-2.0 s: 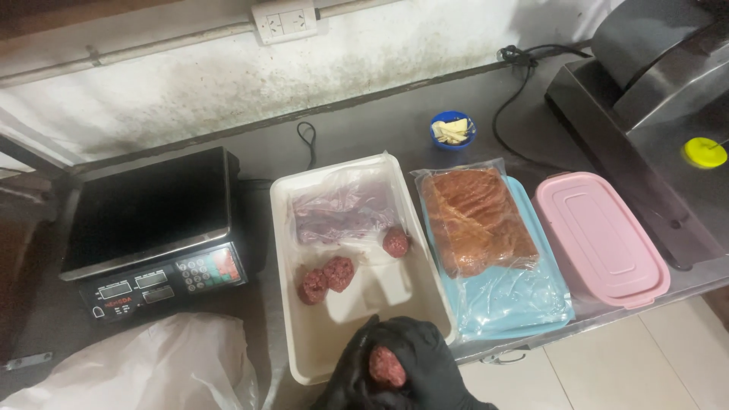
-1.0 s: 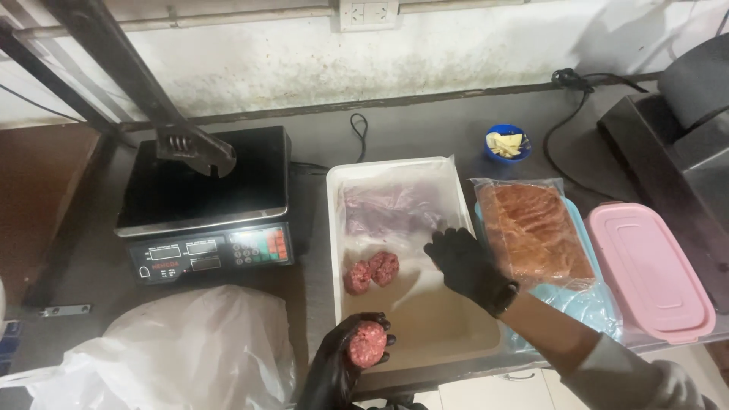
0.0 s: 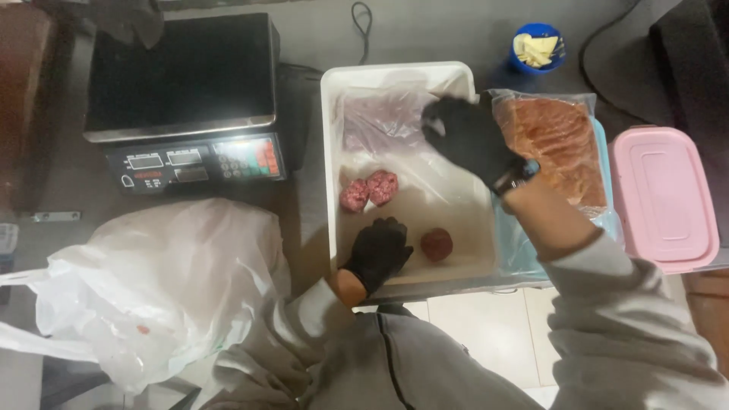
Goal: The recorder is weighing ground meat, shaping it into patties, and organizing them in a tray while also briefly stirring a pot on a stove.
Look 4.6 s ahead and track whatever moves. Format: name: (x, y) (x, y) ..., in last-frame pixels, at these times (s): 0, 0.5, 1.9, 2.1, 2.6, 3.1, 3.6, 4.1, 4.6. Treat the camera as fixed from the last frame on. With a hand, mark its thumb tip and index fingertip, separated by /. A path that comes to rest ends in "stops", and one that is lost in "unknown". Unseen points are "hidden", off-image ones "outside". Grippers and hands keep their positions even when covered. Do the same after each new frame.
clear plastic sheet: (394, 128) (380, 171) (385, 180) stops
ground meat ball: hidden (404, 138) (404, 138) (401, 136) (398, 126) (395, 90) stops
ground meat ball: hidden (378, 140) (378, 140) (378, 140) (378, 140) (378, 140) (373, 136) (363, 92) (363, 90)
left hand: (412, 248)/(400, 235) (363, 136)/(377, 121) (347, 183)/(346, 178) (344, 179)/(345, 176) (348, 188)/(346, 174) (350, 185)/(347, 175) (351, 191)/(345, 175) (350, 185)/(345, 173) (348, 183)/(344, 173)
right hand: (426, 138)/(428, 127) (399, 190)/(385, 175) (422, 111)/(431, 75) (403, 139)/(409, 104) (393, 138)/(402, 111) (369, 150)/(373, 123) (366, 145)/(378, 124) (363, 109)/(373, 71) (345, 140)/(333, 124)

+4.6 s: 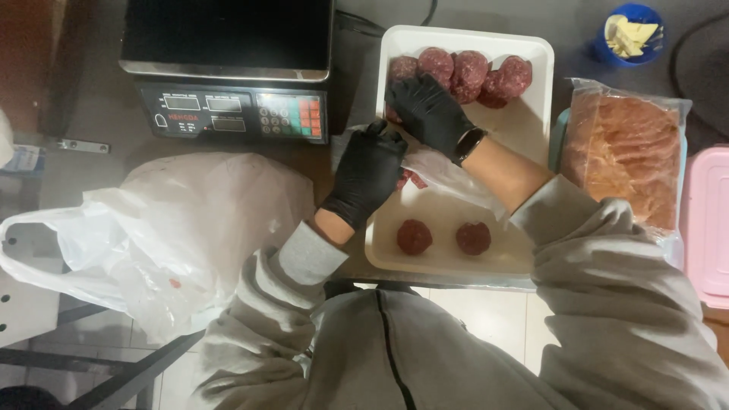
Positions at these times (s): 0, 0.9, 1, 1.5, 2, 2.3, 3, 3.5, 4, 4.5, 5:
clear plastic sheet: (440, 173) (454, 175) (440, 157) (473, 105) (471, 79) (472, 71) (465, 73) (466, 60) (472, 55) (473, 49) (469, 71)
ground meat ball: (394, 110) (408, 77) (408, 77) hidden hidden hidden hidden hidden hidden hidden hidden
left hand: (399, 167)/(396, 156) (403, 152)/(400, 141) (406, 137)/(402, 128) (417, 66)/(411, 62) (414, 42)/(416, 30) (423, 44)/outside (416, 76)/(426, 47) (424, 103)/(424, 99) (412, 120)/(410, 108) (415, 115)/(411, 116) (418, 96)/(424, 53)
right hand: (402, 118)/(393, 98) (427, 128)/(442, 86) (437, 187)/(461, 126) (526, 90)/(535, 79) (533, 54)/(544, 36) (532, 69)/(543, 22) (487, 113)/(505, 55) (499, 105)/(508, 62) (494, 114)/(496, 109) (503, 130)/(510, 121) (500, 103)/(514, 62)

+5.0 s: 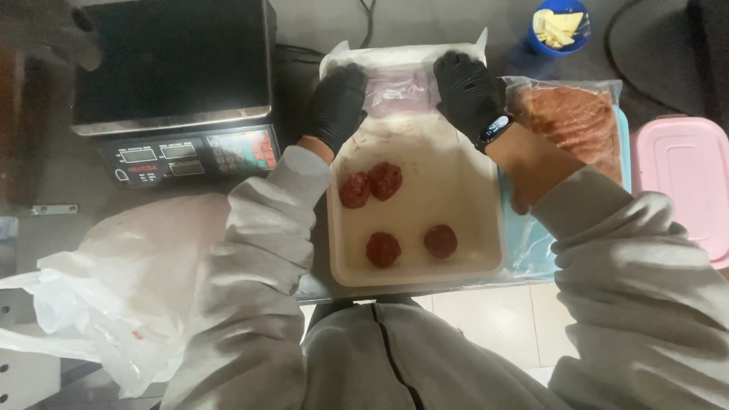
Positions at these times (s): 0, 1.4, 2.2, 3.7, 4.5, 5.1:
ground meat ball: (383, 249) (383, 249) (383, 249) (402, 243) outside outside
ground meat ball: (440, 241) (435, 152) hidden (455, 121) stops
left hand: (364, 112)/(360, 70) (393, 176)/(392, 166) (388, 211)/(375, 183) (416, 261)/(401, 248) outside outside
right hand: (441, 106)/(444, 66) (429, 165)/(431, 142) (437, 123)/(444, 119) (498, 206)/(490, 167) outside outside

